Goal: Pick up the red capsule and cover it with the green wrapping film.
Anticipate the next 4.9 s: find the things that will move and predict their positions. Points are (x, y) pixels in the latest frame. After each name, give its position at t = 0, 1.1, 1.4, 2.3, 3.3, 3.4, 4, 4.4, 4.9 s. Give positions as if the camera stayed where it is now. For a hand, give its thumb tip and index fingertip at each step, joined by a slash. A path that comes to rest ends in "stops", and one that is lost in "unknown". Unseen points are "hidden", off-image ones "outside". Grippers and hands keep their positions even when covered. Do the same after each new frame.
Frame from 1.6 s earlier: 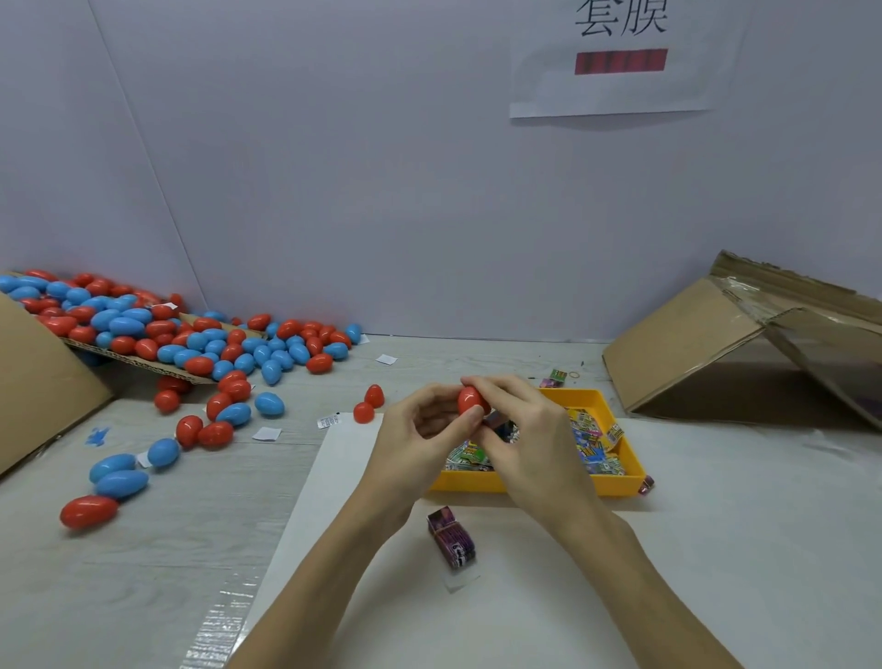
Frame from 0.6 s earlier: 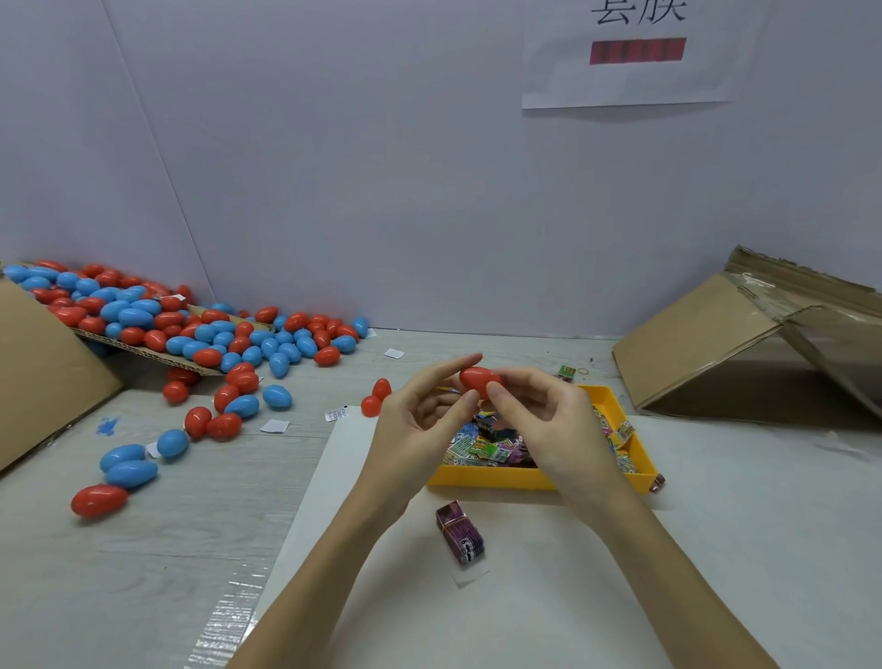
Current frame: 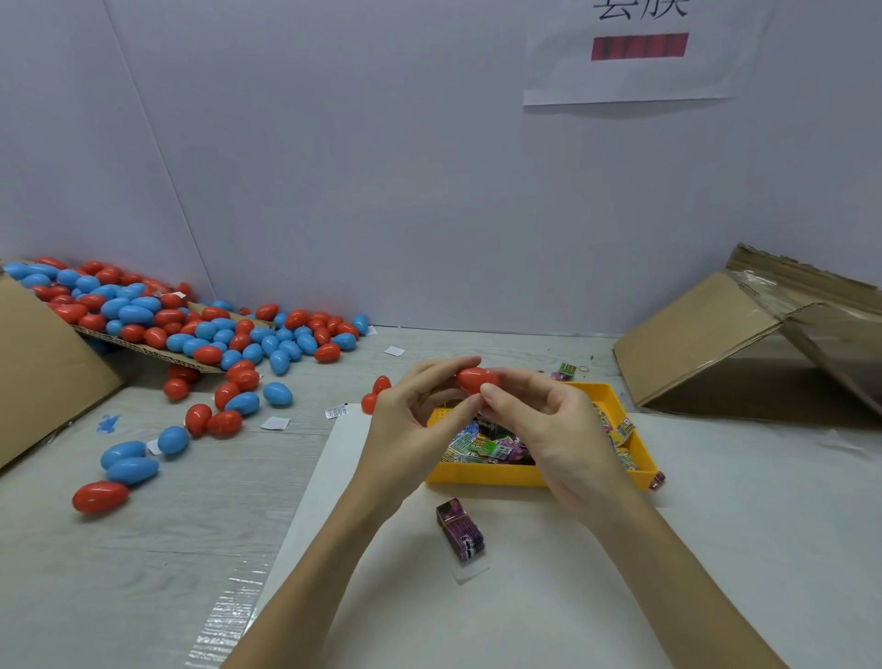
red egg-shaped capsule: (477, 381) (467, 388) (470, 390) (472, 387) (476, 390) (474, 389) (474, 400) (429, 386) (435, 388)
left hand: (479, 397)/(474, 356) (476, 408)/(473, 367) (478, 411)/(481, 372) (458, 385)/(465, 368) (460, 383)/(495, 387) (460, 379)/(497, 388) (470, 377)/(490, 386) (424, 374)/(440, 369) (450, 383)/(452, 362)
right hand: (488, 384)/(483, 369) (484, 387)/(465, 384) (485, 389)/(467, 388) (460, 406)/(479, 369) (460, 412)/(476, 349) (458, 412)/(476, 348) (464, 418)/(470, 358) (497, 412)/(489, 407) (486, 442)/(495, 436)

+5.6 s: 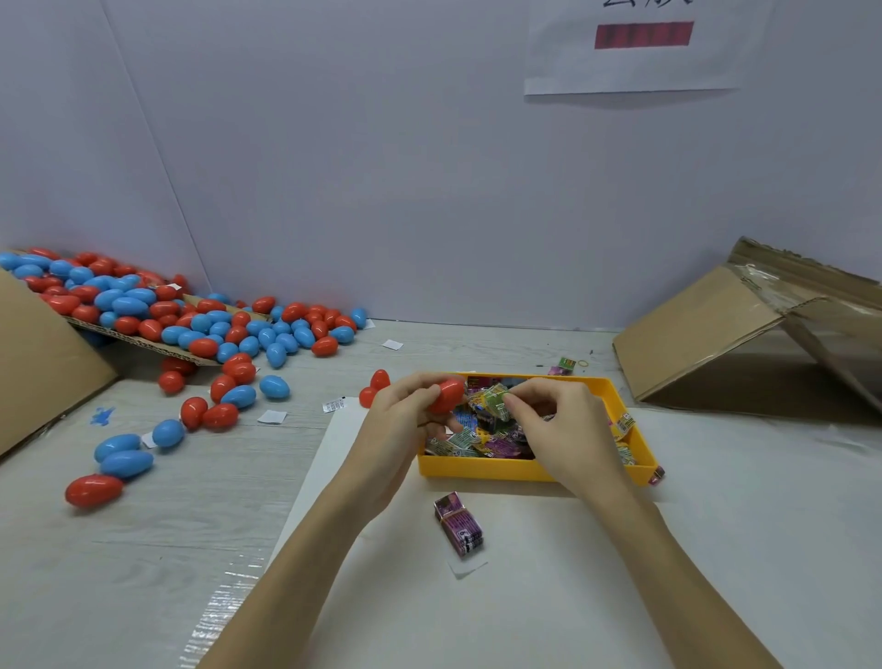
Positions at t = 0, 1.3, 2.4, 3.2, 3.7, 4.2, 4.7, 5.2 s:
red egg-shaped capsule: (445, 396) (454, 393) (457, 397) (459, 385) (461, 386) (464, 380) stops
green wrapping film sleeve: (492, 401) (484, 385) (487, 404) (477, 385) (482, 380) (475, 392) stops
left hand: (437, 387)/(462, 381) (479, 399)/(476, 371) (468, 394)/(473, 376) (460, 392)/(461, 369) (459, 389)/(466, 363) (466, 385)/(468, 348) (479, 403)/(467, 340) (475, 395)/(477, 356)
right hand: (510, 393)/(506, 396) (487, 387)/(484, 383) (500, 383)/(488, 401) (484, 386)/(486, 370) (488, 379)/(483, 375) (485, 382)/(473, 381) (473, 384)/(442, 396) (475, 378)/(444, 387)

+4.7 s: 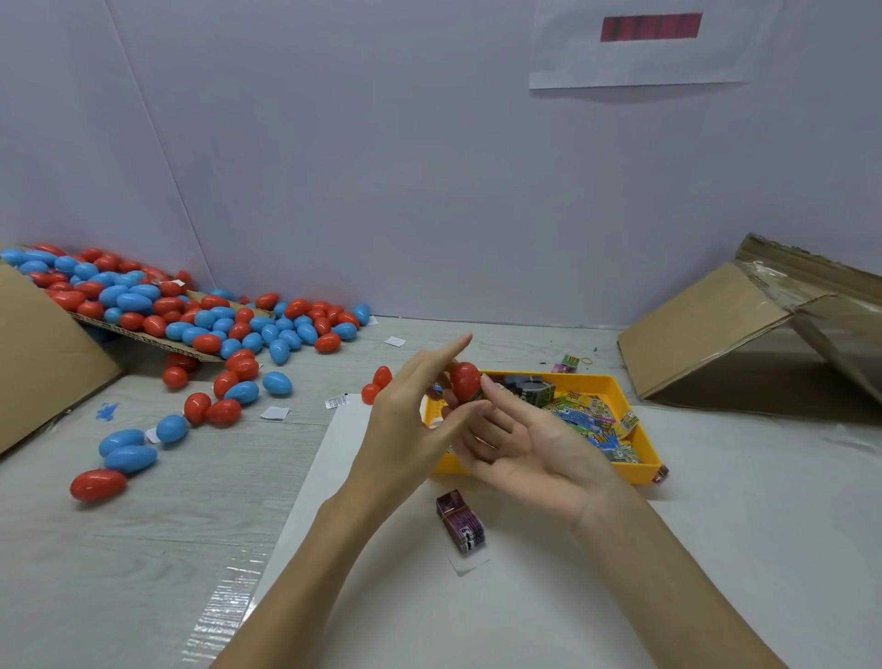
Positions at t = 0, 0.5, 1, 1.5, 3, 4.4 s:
red egg-shaped capsule: (464, 382) (469, 378) (473, 380) (481, 386) (486, 386) (517, 355)
green wrapping film sleeve: (479, 392) (480, 394) (482, 396) (485, 398) (484, 388) (520, 351)
left hand: (481, 400)/(469, 337) (477, 393)/(480, 353) (474, 386)/(479, 355) (475, 386)/(489, 360) (468, 383)/(479, 382) (437, 359)/(457, 368)
right hand: (476, 381)/(444, 393) (478, 375)/(447, 384) (480, 367)/(447, 379) (480, 367)/(455, 382) (467, 404)/(490, 381) (522, 359)/(523, 343)

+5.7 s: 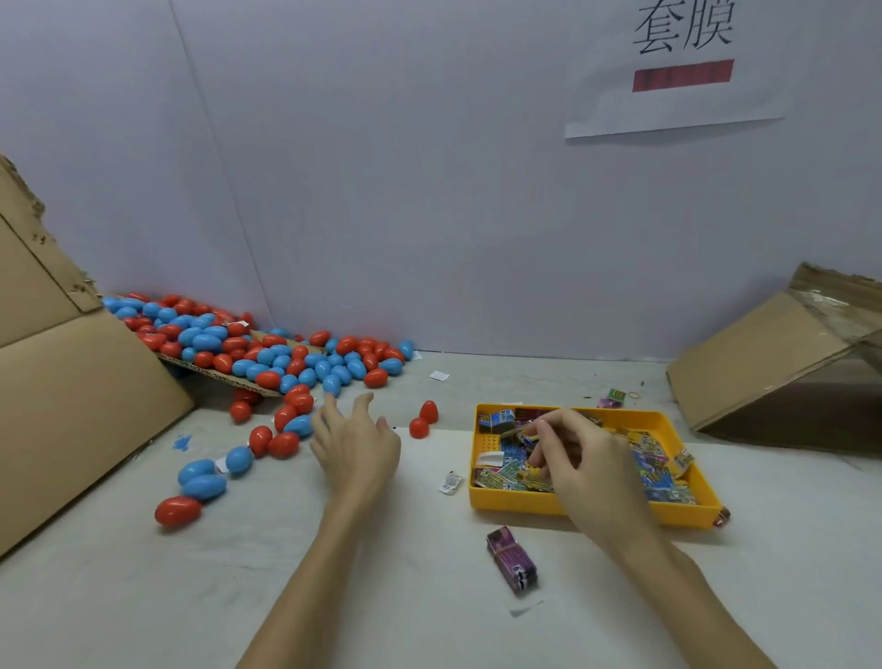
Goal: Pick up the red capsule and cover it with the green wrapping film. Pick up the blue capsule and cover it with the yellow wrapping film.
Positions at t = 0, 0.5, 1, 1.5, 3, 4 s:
blue egg-shaped capsule: hidden (368, 390) (537, 428) (539, 433) (503, 418) (477, 420)
left hand: (378, 416)/(363, 390) (384, 408)/(391, 381) (505, 449)/(522, 396) (534, 441)/(530, 412) (506, 426)/(504, 382) (485, 408)/(494, 410)
right hand: (540, 427)/(529, 433) (546, 424)/(535, 432) (514, 449)/(520, 406) (522, 451)/(531, 417) (557, 419)/(537, 423) (539, 467)/(531, 461)

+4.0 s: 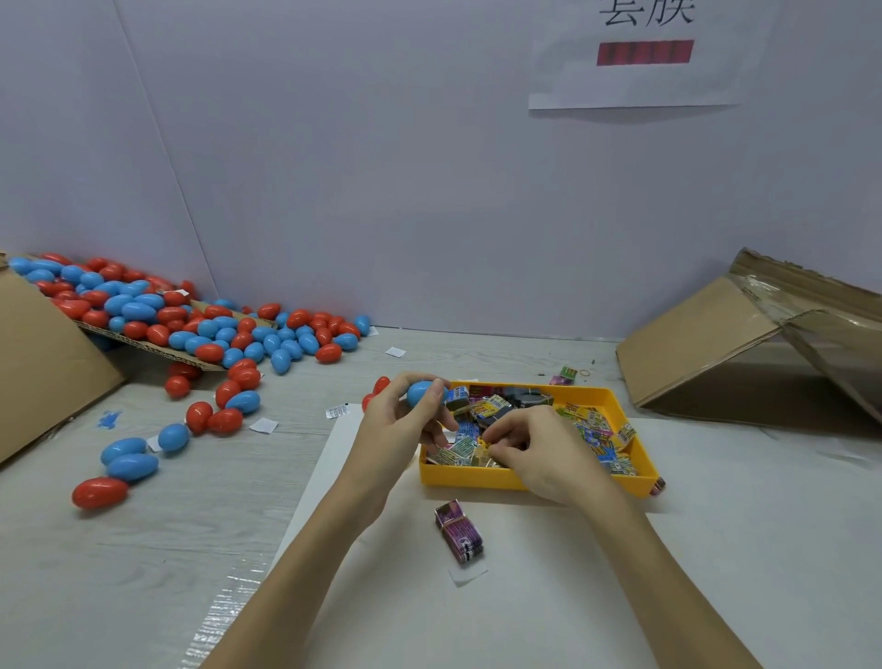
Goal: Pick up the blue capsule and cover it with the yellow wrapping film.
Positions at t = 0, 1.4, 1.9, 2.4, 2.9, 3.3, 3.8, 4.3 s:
blue egg-shaped capsule: (425, 393) (427, 417) (422, 414) (437, 420) (421, 416) (451, 398) (464, 402) (464, 394)
yellow wrapping film sleeve: (484, 451) (481, 406) (475, 400) (482, 404) (473, 406) (486, 411) (486, 397) (483, 383)
left hand: (438, 382)/(447, 385) (465, 390)/(470, 404) (463, 402)/(462, 402) (468, 423)/(475, 410) (464, 402)/(465, 402) (453, 402)/(459, 381) (467, 408)/(467, 373) (463, 402)/(460, 375)
right hand: (491, 442)/(482, 436) (484, 408)/(479, 408) (492, 407)/(484, 393) (487, 410)/(487, 400) (474, 413)/(476, 389) (498, 398)/(487, 410) (497, 397)/(489, 390) (492, 399)/(493, 374)

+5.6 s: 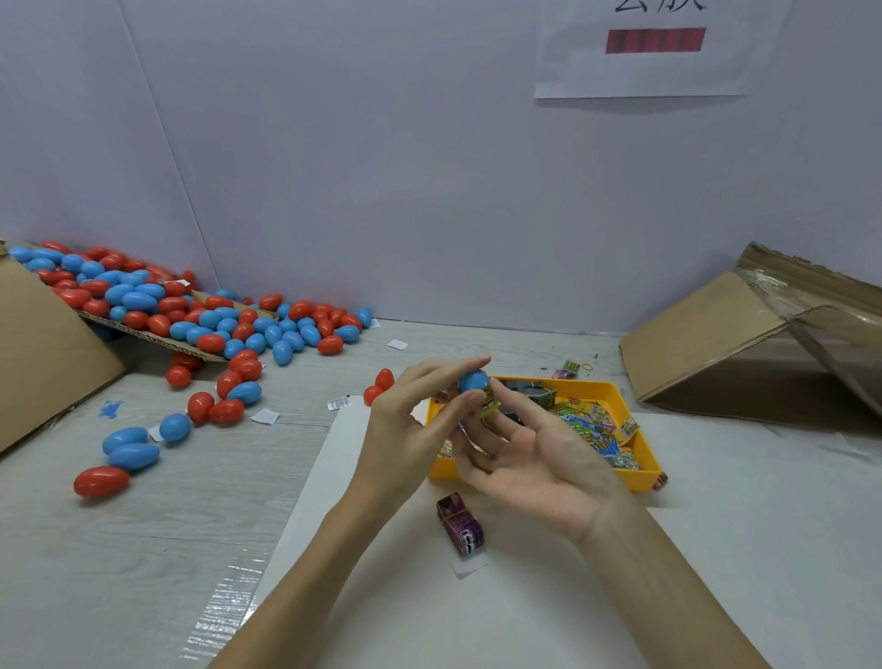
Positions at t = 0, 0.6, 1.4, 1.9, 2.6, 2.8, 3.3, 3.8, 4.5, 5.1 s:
blue egg-shaped capsule: (474, 383) (480, 397) (483, 390) (473, 387) (468, 396) (469, 394) (484, 394) (812, 289) hidden hidden
yellow wrapping film sleeve: (484, 403) (480, 400) (481, 387) (473, 386) (472, 397) (473, 395) (488, 395) (814, 289) hidden hidden
blue egg-shaped capsule: (244, 395) (244, 395) (244, 395) (244, 395) (244, 395) (244, 395) (244, 395) (244, 395) (311, 378) (377, 361)
left hand: (475, 391)/(482, 357) (471, 385)/(484, 365) (460, 381)/(477, 363) (468, 388)/(470, 354) (479, 409)/(471, 371) (480, 409)/(468, 369) (497, 431)/(470, 368) (456, 397)/(455, 401) (313, 384)/(284, 362) (371, 350)/(372, 342)
right hand: (481, 384)/(446, 392) (480, 382)/(444, 396) (476, 397)/(463, 385) (483, 391)/(472, 380) (492, 387)/(469, 390) (492, 386)/(470, 388) (502, 381)/(489, 379) (752, 289)/(743, 264) (524, 369)/(491, 389) (519, 378)/(494, 390)

